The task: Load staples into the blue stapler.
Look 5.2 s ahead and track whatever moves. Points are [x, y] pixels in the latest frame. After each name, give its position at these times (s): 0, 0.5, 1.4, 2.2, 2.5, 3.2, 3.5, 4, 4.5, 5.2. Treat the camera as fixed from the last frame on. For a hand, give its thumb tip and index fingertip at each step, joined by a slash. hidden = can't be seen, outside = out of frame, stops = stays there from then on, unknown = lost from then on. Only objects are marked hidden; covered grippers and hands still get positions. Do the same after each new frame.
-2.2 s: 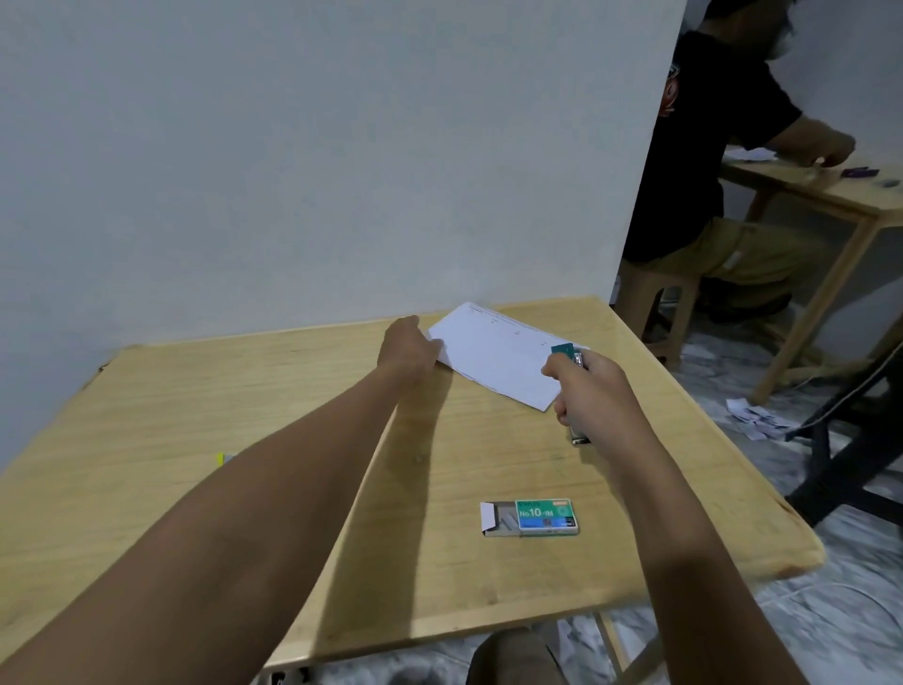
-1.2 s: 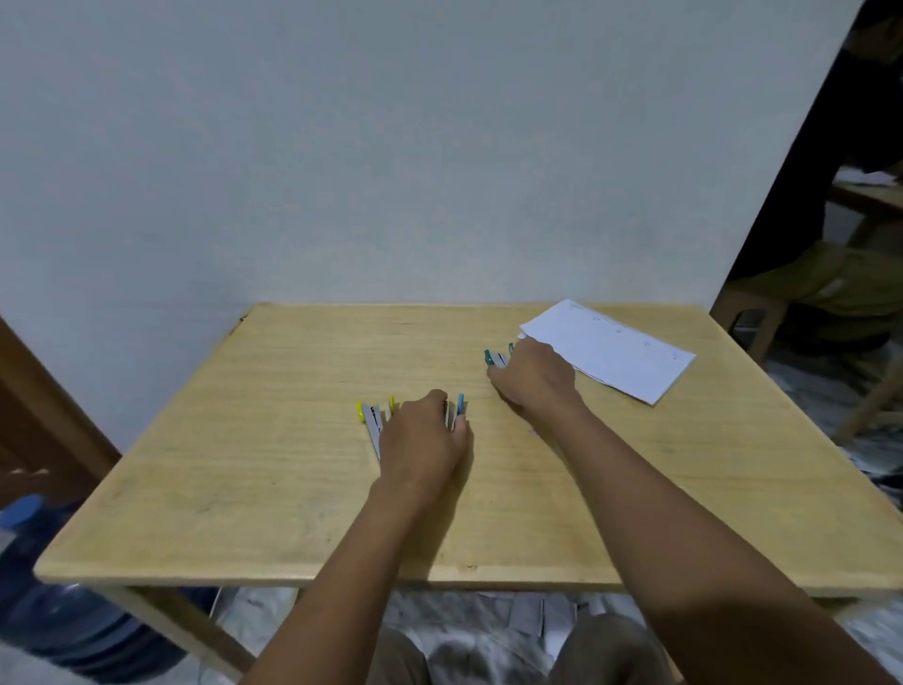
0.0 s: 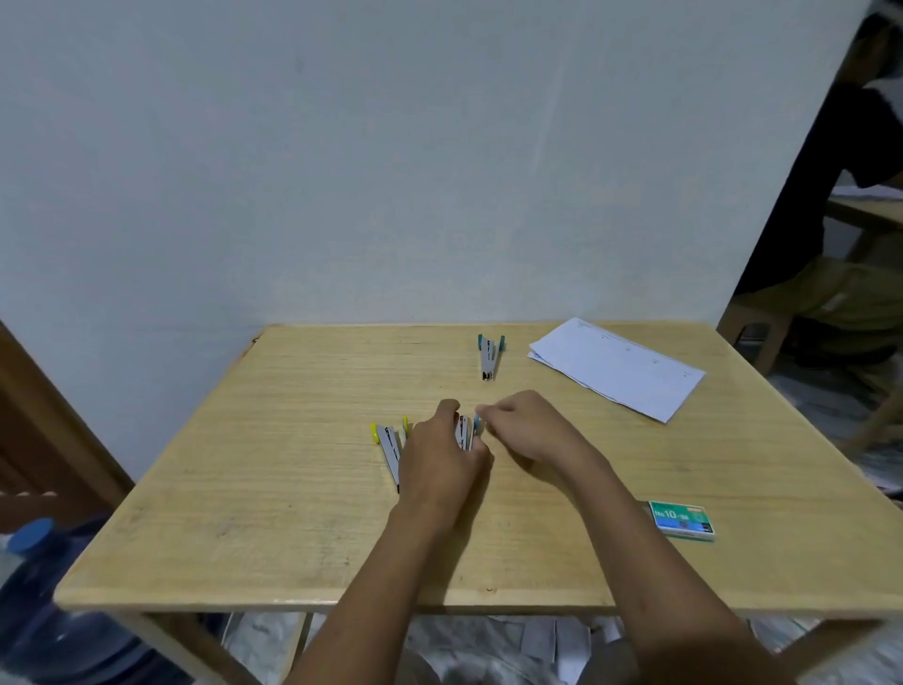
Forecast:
blue stapler: [467, 432] [471, 428] [510, 439] [490, 542] [485, 537] [483, 526] [483, 520] [485, 516] [479, 520] [492, 536]
left hand: [476, 436]/[465, 412] [488, 433]/[484, 415] [498, 457]/[494, 464] [501, 457]/[537, 494] [495, 455]/[516, 488] [488, 446]/[507, 469] [487, 447]/[503, 467] [489, 441]/[508, 459] [489, 446]/[505, 463] [507, 460]/[533, 474]
right hand: [479, 406]/[491, 434] [488, 414]/[476, 432] [540, 401]/[525, 427] [505, 441]/[492, 425] [504, 452]/[493, 445] [504, 500]/[503, 488] [497, 500]/[495, 485] [509, 491]/[501, 479] [508, 494]/[503, 488] [511, 466]/[491, 440]

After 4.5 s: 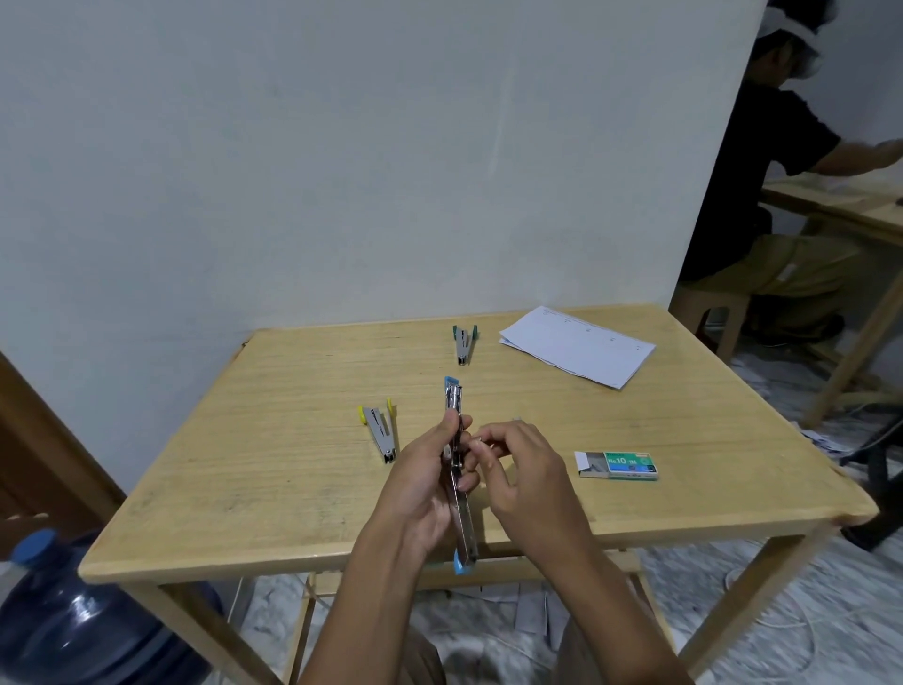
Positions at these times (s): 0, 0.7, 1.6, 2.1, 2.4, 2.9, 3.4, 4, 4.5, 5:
blue stapler: [456, 475] [467, 486] [459, 477] [459, 484] [457, 477] [454, 456] [447, 493] [474, 479] stops
left hand: [460, 410]/[475, 424] [475, 420]/[500, 432] [470, 411]/[485, 426] [471, 426]/[483, 435] [470, 423]/[492, 426] [471, 404]/[484, 429] [454, 441]/[473, 450] [486, 431]/[507, 427] stops
right hand: [478, 447]/[473, 443] [476, 420]/[461, 404] [498, 405]/[463, 418] [492, 417]/[475, 423] [535, 395]/[491, 402] [502, 419]/[481, 404] [515, 399]/[499, 409] [599, 461]/[600, 465] [591, 459]/[596, 466] [601, 461]/[596, 470]

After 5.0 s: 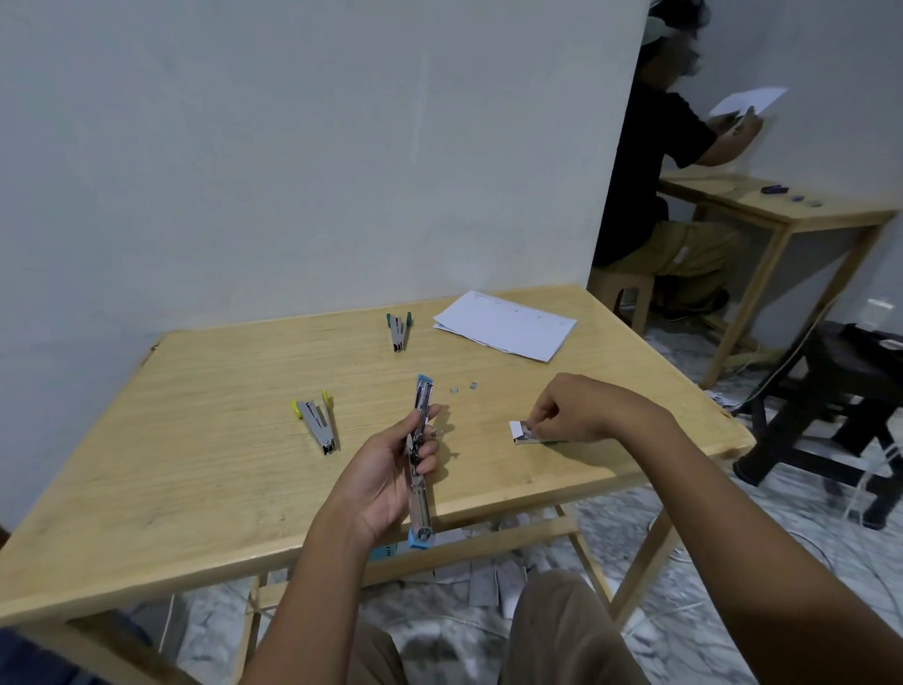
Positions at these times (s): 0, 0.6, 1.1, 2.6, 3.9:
right hand: [535, 428]/[531, 437] [531, 428]/[529, 433] [504, 411]/[511, 411] [433, 414]/[428, 409] [431, 411]/[420, 410]

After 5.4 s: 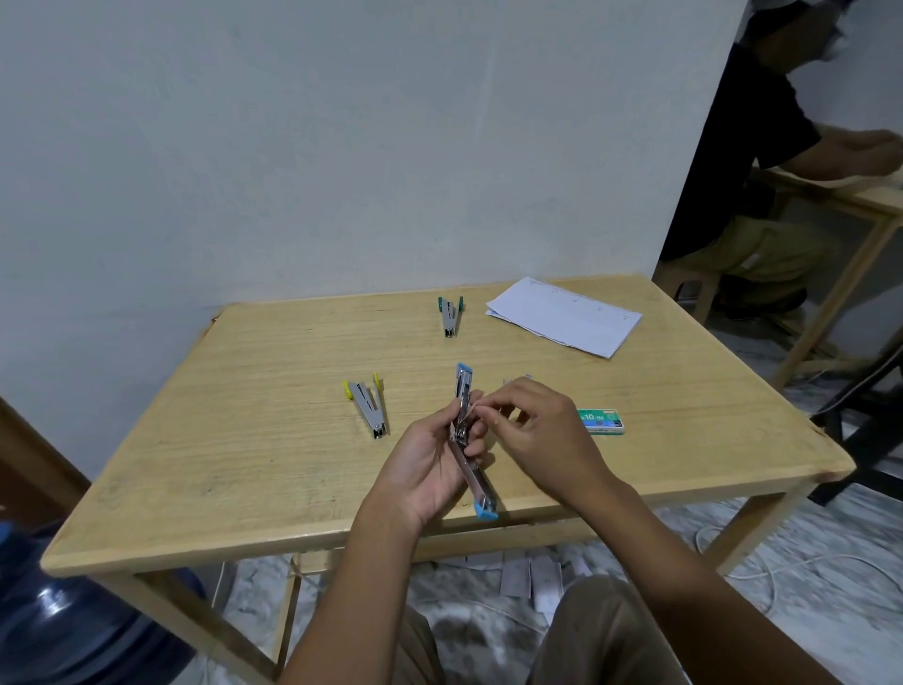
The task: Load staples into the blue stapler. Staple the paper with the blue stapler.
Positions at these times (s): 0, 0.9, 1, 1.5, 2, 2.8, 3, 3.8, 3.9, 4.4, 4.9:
folded white printed paper: [564, 316] [564, 316] [564, 316] [564, 316] [564, 316] [564, 316] [564, 316] [566, 322] [567, 322] [568, 300] [533, 296]
blue stapler: [464, 442] [466, 453] [464, 451] [456, 438] [489, 409] [502, 406] [579, 368] [632, 306] [632, 301] [658, 299] [608, 253]
left hand: [467, 401]/[488, 402] [471, 402]/[491, 406] [467, 401]/[492, 401] [441, 392]/[460, 387] [486, 409]/[516, 406] [487, 403]/[525, 412] [497, 398]/[525, 411] [545, 317]/[503, 299] [545, 315]/[501, 299] [524, 274]/[521, 276] [490, 252]/[487, 252]
right hand: [481, 414]/[475, 405] [476, 389]/[467, 380] [480, 392]/[472, 381] [477, 514]/[456, 460] [497, 370]/[492, 355] [504, 354]/[491, 371] [566, 313]/[548, 337] [608, 316]/[634, 315] [608, 318]/[634, 312] [625, 301]/[634, 303] [571, 267]/[584, 278]

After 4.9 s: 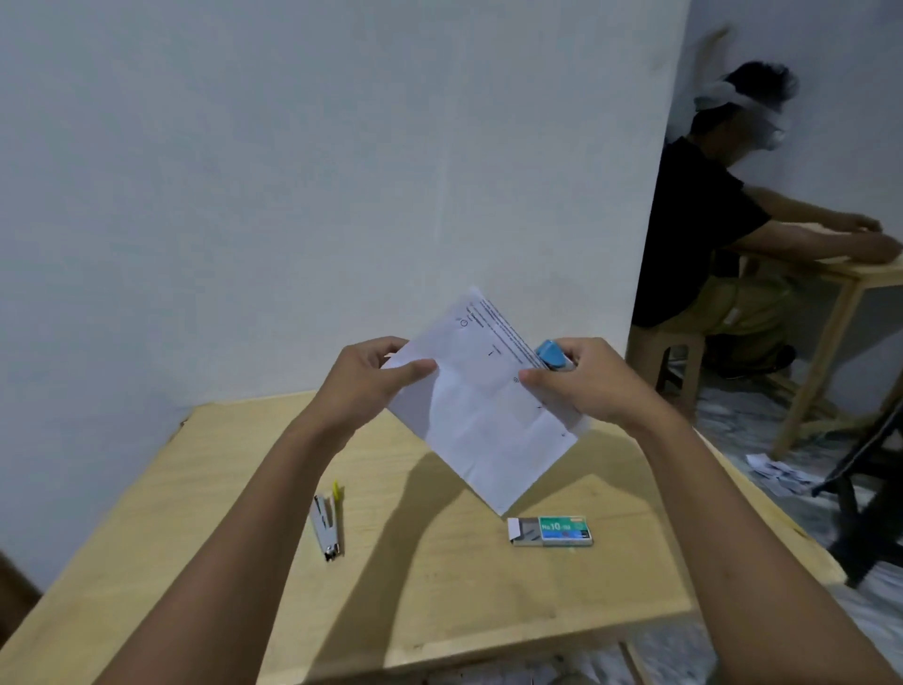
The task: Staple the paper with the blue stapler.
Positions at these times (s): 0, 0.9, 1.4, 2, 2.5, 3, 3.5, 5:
folded white printed paper: [484, 401] [452, 434] [448, 453] [423, 434] [421, 444] [429, 444] [418, 444] [508, 406]
blue stapler: [555, 356] [554, 430] [557, 437] [456, 598] [460, 591] [454, 598] [460, 590] [594, 448]
left hand: [433, 364]/[432, 362] [394, 436]/[409, 427] [400, 483]/[413, 480] [394, 490]/[403, 489] [385, 494]/[392, 493] [390, 500]/[400, 504] [398, 498]/[410, 502] [484, 421]/[483, 420]
right hand: [518, 372]/[535, 379] [517, 374]/[491, 401] [506, 412]/[512, 427] [443, 512]/[427, 559] [460, 502]/[419, 547] [439, 516]/[413, 530] [441, 513]/[422, 512] [567, 426]/[566, 430]

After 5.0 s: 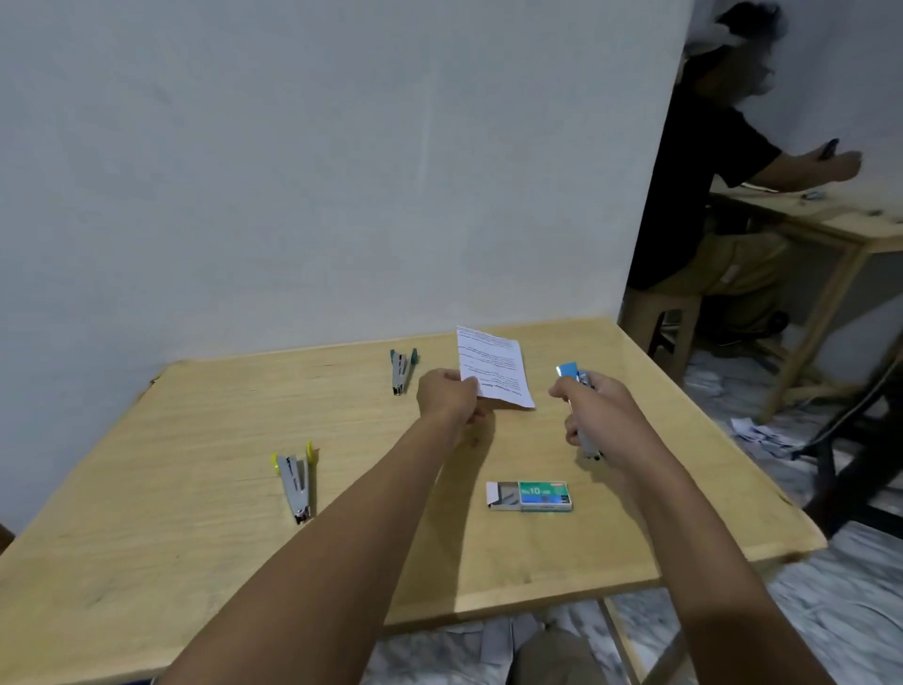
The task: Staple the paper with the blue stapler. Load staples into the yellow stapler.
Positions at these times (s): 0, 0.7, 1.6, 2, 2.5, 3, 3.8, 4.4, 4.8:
folded white printed paper: [495, 367] [511, 357] stops
blue stapler: [580, 410] [564, 410] [367, 410] [352, 382] [360, 369] stops
yellow stapler: [296, 484] [296, 484] [286, 470] [283, 468] [281, 465] [287, 466] [314, 443] [347, 473] [372, 568]
left hand: [469, 382]/[469, 380] [485, 368]/[465, 359] [297, 473]/[301, 477] [295, 468]/[302, 466] [295, 468]/[300, 468] [297, 457]/[284, 430] [322, 454]/[320, 441] [324, 489]/[326, 476] [356, 501]/[402, 521]
right hand: [554, 387]/[552, 391] [546, 391]/[536, 387] [369, 412]/[384, 420] [349, 386]/[367, 391] [353, 391]/[364, 395] [299, 424]/[318, 459] [332, 427]/[321, 433] [404, 431]/[390, 439] [379, 452]/[380, 437]

